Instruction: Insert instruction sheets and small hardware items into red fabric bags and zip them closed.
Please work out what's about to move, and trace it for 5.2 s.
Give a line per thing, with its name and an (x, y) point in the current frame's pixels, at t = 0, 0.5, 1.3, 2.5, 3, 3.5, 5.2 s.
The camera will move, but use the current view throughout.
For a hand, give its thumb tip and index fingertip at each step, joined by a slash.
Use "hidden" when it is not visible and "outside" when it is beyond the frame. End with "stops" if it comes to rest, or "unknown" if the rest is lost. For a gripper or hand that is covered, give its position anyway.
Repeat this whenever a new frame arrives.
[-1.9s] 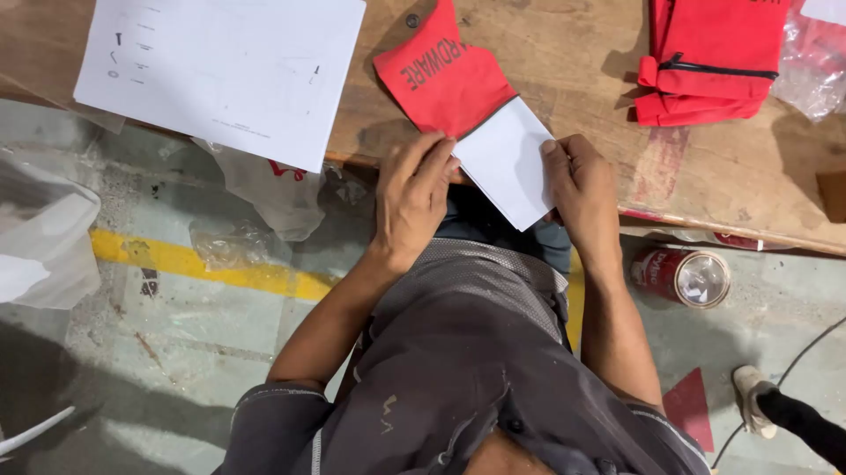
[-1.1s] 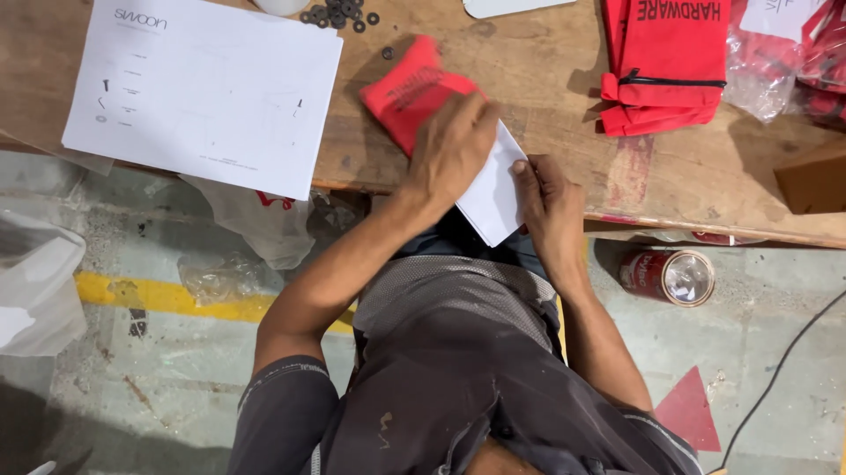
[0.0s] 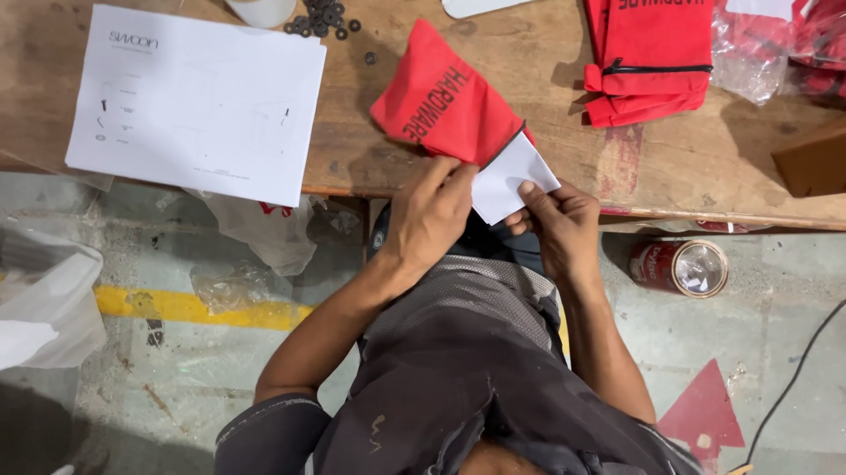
red HARDWARE zip bag: (446, 100) (464, 91) (456, 109) (480, 127) (596, 78) outside outside
left hand: (467, 182)/(473, 163) (473, 170)/(486, 139) (488, 170)/(497, 151) (489, 202)/(496, 152) (466, 228)/(464, 189) (459, 226)/(458, 200) (337, 152)/(337, 147)
right hand: (526, 184)/(516, 186) (521, 189)/(508, 191) (512, 196)/(533, 178) (504, 183)/(496, 185) (604, 136)/(600, 140) (658, 97)/(721, 62) outside

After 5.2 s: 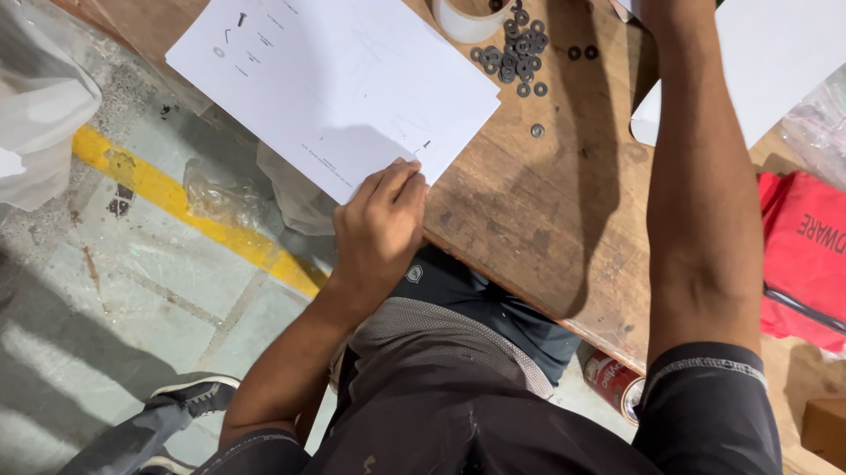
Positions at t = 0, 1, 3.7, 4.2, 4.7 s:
red HARDWARE zip bag: hidden (628, 76) (611, 229) stops
right hand: (557, 13)/(552, 12) (737, 160)/(709, 138) (338, 168)/(333, 105) (396, 95)/(418, 13) outside

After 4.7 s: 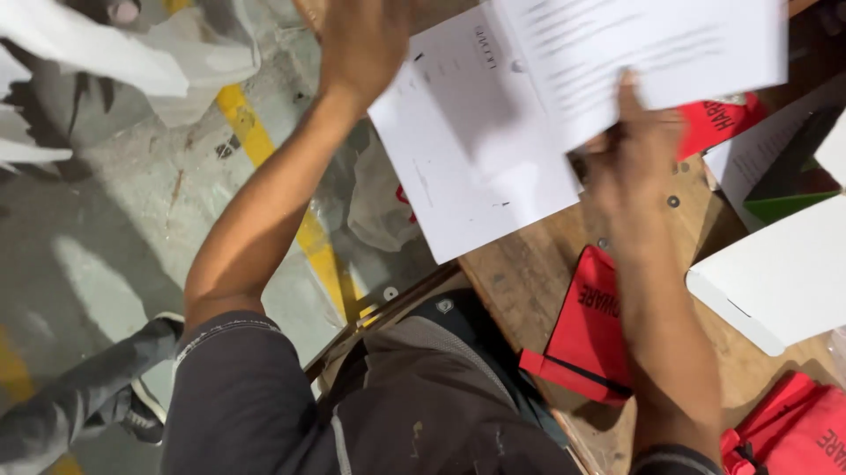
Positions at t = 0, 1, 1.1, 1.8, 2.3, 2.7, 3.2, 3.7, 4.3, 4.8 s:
care instruction text sheet: (634, 53) (574, 91) (574, 91) (579, 88) (591, 91) (591, 119) (470, 285) hidden hidden hidden
Swoon diagram instruction sheet: (476, 139) (476, 139) (466, 145) (463, 126) (340, 85) (426, 95) (562, 189) (696, 228) (701, 220) (642, 277)
left hand: outside/(397, 6) (421, 88)/(391, 35) (420, 87)/(393, 49) (407, 51)/outside (223, 47)/(213, 32) (341, 25)/outside (463, 113)/(484, 92) (553, 110)/(552, 40) (543, 107)/(544, 74) (539, 190)/(556, 189)
right hand: (627, 77)/(614, 85) (582, 163)/(571, 151) (583, 164)/(571, 151) (585, 161)/(573, 150) (586, 160)/(581, 148) (565, 182)/(559, 166) (542, 269)/(563, 236) (730, 285)/(736, 282) (710, 276)/(719, 266) (730, 356)/(746, 352)

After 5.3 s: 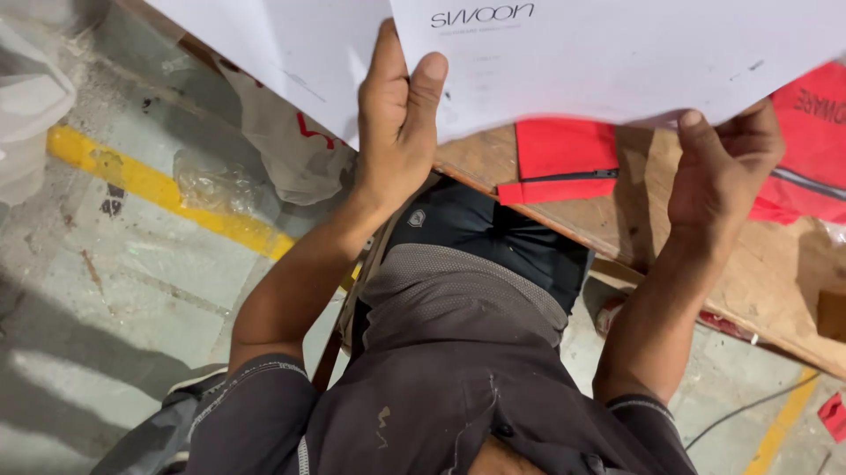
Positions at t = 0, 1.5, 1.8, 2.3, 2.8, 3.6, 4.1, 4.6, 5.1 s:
Swoon diagram instruction sheet: (595, 55) (484, 92) (483, 96) (484, 102) (473, 132) (486, 131) (567, 93) (521, 129) (509, 130)
left hand: (436, 63)/(445, 34) (426, 62)/(442, 82) (425, 61)/(446, 89) (430, 77)/(444, 94) (431, 107)/(423, 41) (431, 116)/(442, 65) (531, 157)/(563, 97) (548, 251)/(564, 180) (520, 236)/(528, 200)
right hand: (690, 115)/(708, 115) (516, 189)/(481, 147) (514, 191)/(475, 153) (507, 166)/(497, 88) (459, 107)/(489, 39) (559, 223)/(568, 193) (580, 117)/(567, 103) (586, 148)/(581, 111) (568, 171)/(546, 127)

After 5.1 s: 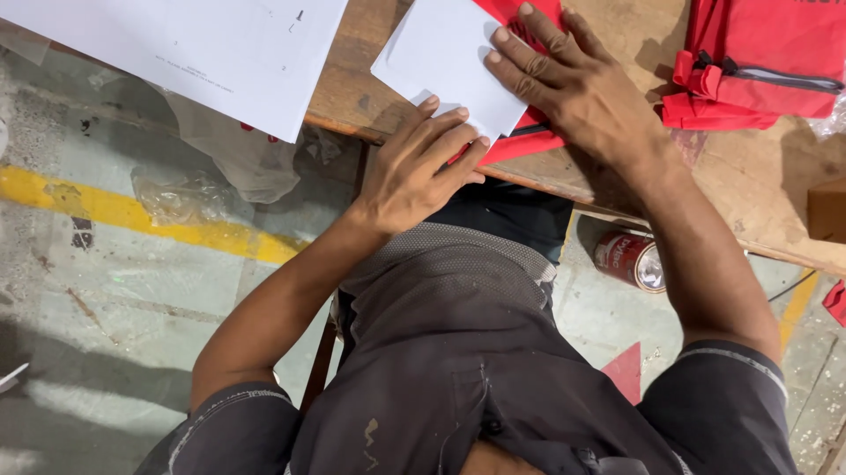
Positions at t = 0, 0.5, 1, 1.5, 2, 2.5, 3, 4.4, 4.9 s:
Swoon diagram instruction sheet: (449, 63) (451, 68) (454, 65) (453, 67) (458, 66) (459, 65) (474, 68) (479, 80) (566, 117)
left hand: (484, 181)/(484, 140) (487, 184)/(478, 151) (487, 183)/(484, 144) (487, 187)/(480, 143) (488, 184)/(482, 141) (498, 194)/(479, 146) (527, 155)/(485, 111) (492, 87)/(419, 54) outside
right hand: (525, 99)/(488, 52) (501, 127)/(472, 73) (477, 169)/(477, 76) (495, 148)/(475, 78) (495, 145)/(477, 79) (539, 136)/(515, 69) (564, 136)/(550, 77) (529, 112)/(527, 62) (550, 62)/(561, 45)

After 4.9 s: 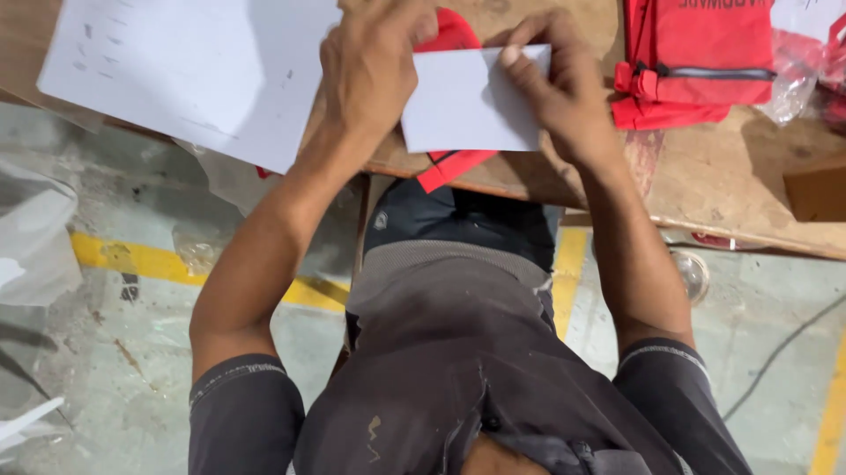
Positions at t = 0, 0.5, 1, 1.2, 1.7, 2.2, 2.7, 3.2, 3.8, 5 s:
red HARDWARE zip bag: (449, 37) (449, 37) (400, 82) (401, 73) (417, 82) (428, 75) (414, 61) (409, 62) (385, 64) (377, 64)
Swoon diagram instruction sheet: (473, 100) (459, 77) (619, 40) (571, 50) (511, 69) (511, 69) (539, 116) (522, 127) (501, 147) (500, 145)
left hand: (415, 30)/(424, 26) (453, 83)/(422, 16) (491, 128)/(482, 79) (473, 116)/(479, 84) (483, 111)/(482, 94) (436, 147)/(429, 119) (449, 113)/(434, 117) (449, 114)/(440, 113) (458, 95)/(445, 94) (473, 71)/(461, 70)
right hand: (495, 73)/(503, 58) (534, 64)/(555, 21) (634, 56)/(714, 11) (594, 86)/(592, 61) (497, 107)/(485, 119) (501, 88)/(503, 94) (571, 151)/(586, 119) (527, 162)/(544, 132) (495, 179)/(501, 151) (510, 159)/(549, 119)

